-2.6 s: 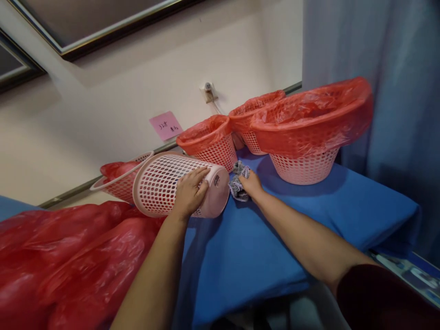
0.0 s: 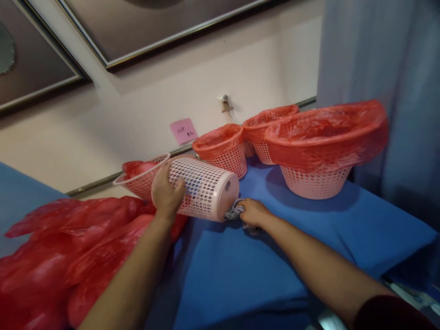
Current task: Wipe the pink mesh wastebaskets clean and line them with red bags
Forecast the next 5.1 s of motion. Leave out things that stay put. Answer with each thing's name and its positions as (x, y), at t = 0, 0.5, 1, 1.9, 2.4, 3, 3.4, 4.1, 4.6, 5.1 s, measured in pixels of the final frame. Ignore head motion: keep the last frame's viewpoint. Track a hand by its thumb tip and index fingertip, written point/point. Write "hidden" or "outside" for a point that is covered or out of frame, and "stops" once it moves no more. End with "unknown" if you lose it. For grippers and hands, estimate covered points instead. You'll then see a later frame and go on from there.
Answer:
pink mesh wastebasket: (199, 190) (202, 191) (188, 218) (199, 207) (206, 209) (204, 201) (205, 199) (207, 200) (209, 203) (214, 202)
gray cleaning cloth: (236, 213) (256, 196) (244, 215) (252, 223) (264, 218) (222, 232) (222, 232) (216, 237) (238, 201) (236, 212)
right hand: (244, 217)/(235, 215) (255, 191)/(248, 184) (240, 211)/(236, 206) (237, 213)/(235, 207) (259, 214)/(259, 215) (234, 251)/(217, 228) (239, 243)/(219, 235) (229, 252)/(210, 237) (249, 214)/(236, 204) (247, 219)/(234, 210)

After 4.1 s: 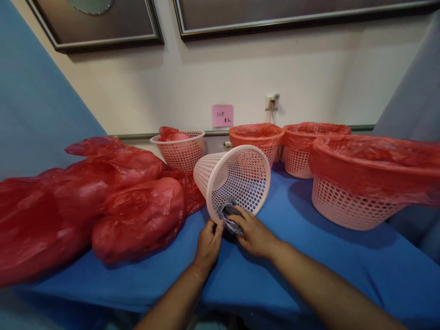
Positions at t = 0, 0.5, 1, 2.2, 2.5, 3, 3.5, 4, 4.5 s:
pink mesh wastebasket: (234, 182) (235, 185) (239, 186) (242, 187) (245, 186) (245, 187) (233, 185) (230, 183) (235, 183)
gray cleaning cloth: (231, 219) (257, 195) (253, 204) (256, 201) (243, 215) (266, 196) (252, 206) (237, 216) (237, 216)
left hand: (225, 221)/(225, 216) (224, 221)/(224, 225) (230, 225)/(232, 224) (235, 230)/(234, 233) (227, 221)/(226, 226) (234, 228)/(232, 232) (225, 223)/(224, 224) (232, 225)/(230, 225) (231, 220)/(228, 227)
right hand: (239, 238)/(226, 217) (266, 211)/(254, 197) (262, 215)/(251, 203) (265, 213)/(254, 201) (255, 223)/(242, 210) (274, 205)/(266, 197) unknown

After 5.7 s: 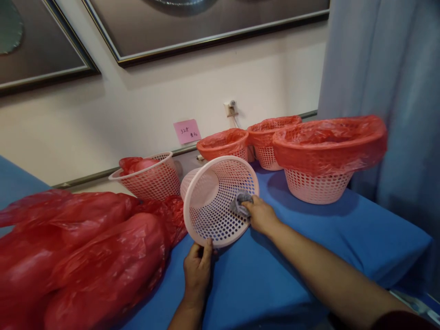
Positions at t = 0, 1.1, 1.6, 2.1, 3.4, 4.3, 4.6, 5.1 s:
gray cleaning cloth: (241, 204) hidden (231, 227) (244, 204) (237, 216) (231, 223) (248, 193) (231, 225)
left hand: (212, 238)/(213, 247) (206, 240)/(207, 251) (224, 242)/(223, 247) (213, 231)/(212, 244) (204, 228)/(206, 234) (221, 232)/(221, 233) (205, 227)/(206, 230) (225, 234)/(225, 235)

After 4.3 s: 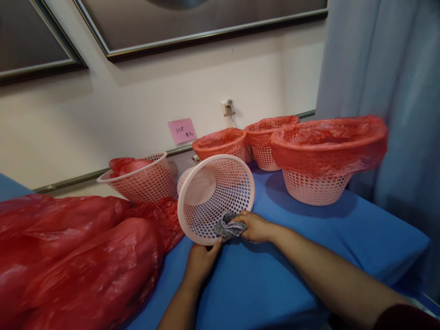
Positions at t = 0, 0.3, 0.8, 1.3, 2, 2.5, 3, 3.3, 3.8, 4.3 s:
gray cleaning cloth: (229, 226) (247, 195) (229, 228) (231, 223) (234, 225) (251, 192) (234, 226) (235, 221) (226, 230) (244, 200)
left hand: (218, 236)/(218, 237) (202, 231)/(203, 235) (222, 238)/(223, 240) (209, 233)/(209, 243) (222, 238)/(222, 240) (211, 236)/(212, 243) (220, 240)/(220, 238) (216, 239)/(218, 244) (207, 237)/(209, 245) (202, 235)/(203, 248)
right hand: (241, 235)/(228, 227) (252, 209)/(244, 199) (239, 234)/(229, 227) (239, 235)/(230, 231) (242, 231)/(234, 228) (260, 202)/(251, 190) (244, 232)/(232, 227) (248, 224)/(236, 215) (234, 239)/(225, 227) (254, 209)/(245, 199)

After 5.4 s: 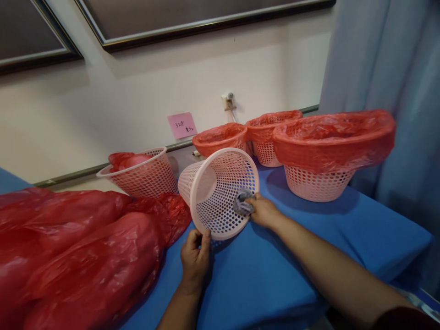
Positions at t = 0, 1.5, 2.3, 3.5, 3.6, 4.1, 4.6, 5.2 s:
pink mesh wastebasket: (221, 192) (221, 193) (224, 199) (224, 195) (223, 203) (221, 203) (219, 202) (219, 197)
gray cleaning cloth: (243, 204) (233, 219) (246, 201) (182, 226) (199, 183) (206, 170) (226, 156) (259, 177)
left hand: (208, 230)/(207, 243) (212, 230)/(203, 228) (200, 234)/(188, 222) (200, 237)/(198, 229) (200, 236)/(195, 223) (200, 236)/(195, 223) (203, 236)/(195, 220) (204, 234)/(195, 219)
right hand: (250, 213)/(242, 205) (244, 224)/(235, 215) (258, 204)/(251, 195) (202, 233)/(184, 233) (217, 195)/(202, 186) (221, 184)/(209, 165) (236, 172)/(232, 155) (259, 183)/(259, 179)

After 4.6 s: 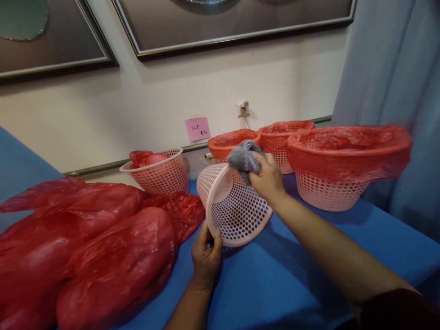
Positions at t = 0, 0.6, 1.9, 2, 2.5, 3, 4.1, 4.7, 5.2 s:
pink mesh wastebasket: (234, 201) (234, 197) (231, 193) (232, 194) (226, 197) (225, 198) (225, 199) (224, 198) (226, 192)
gray cleaning cloth: (245, 158) (271, 181) (235, 256) (243, 253) (260, 212) (261, 175) (243, 151) (247, 153) (208, 241)
left hand: (220, 231)/(211, 216) (220, 230)/(212, 216) (214, 233)/(213, 217) (224, 233)/(212, 214) (210, 229)/(199, 214) (208, 229)/(198, 215) (207, 228)/(200, 214) (207, 228)/(199, 214) (189, 226)/(199, 219)
right hand: (253, 174)/(250, 157) (272, 187)/(271, 183) (249, 255)/(242, 256) (252, 249)/(249, 252) (271, 212)/(263, 212) (262, 184)/(262, 176) (248, 168)/(242, 154) (251, 169)/(244, 158) (219, 257)/(216, 256)

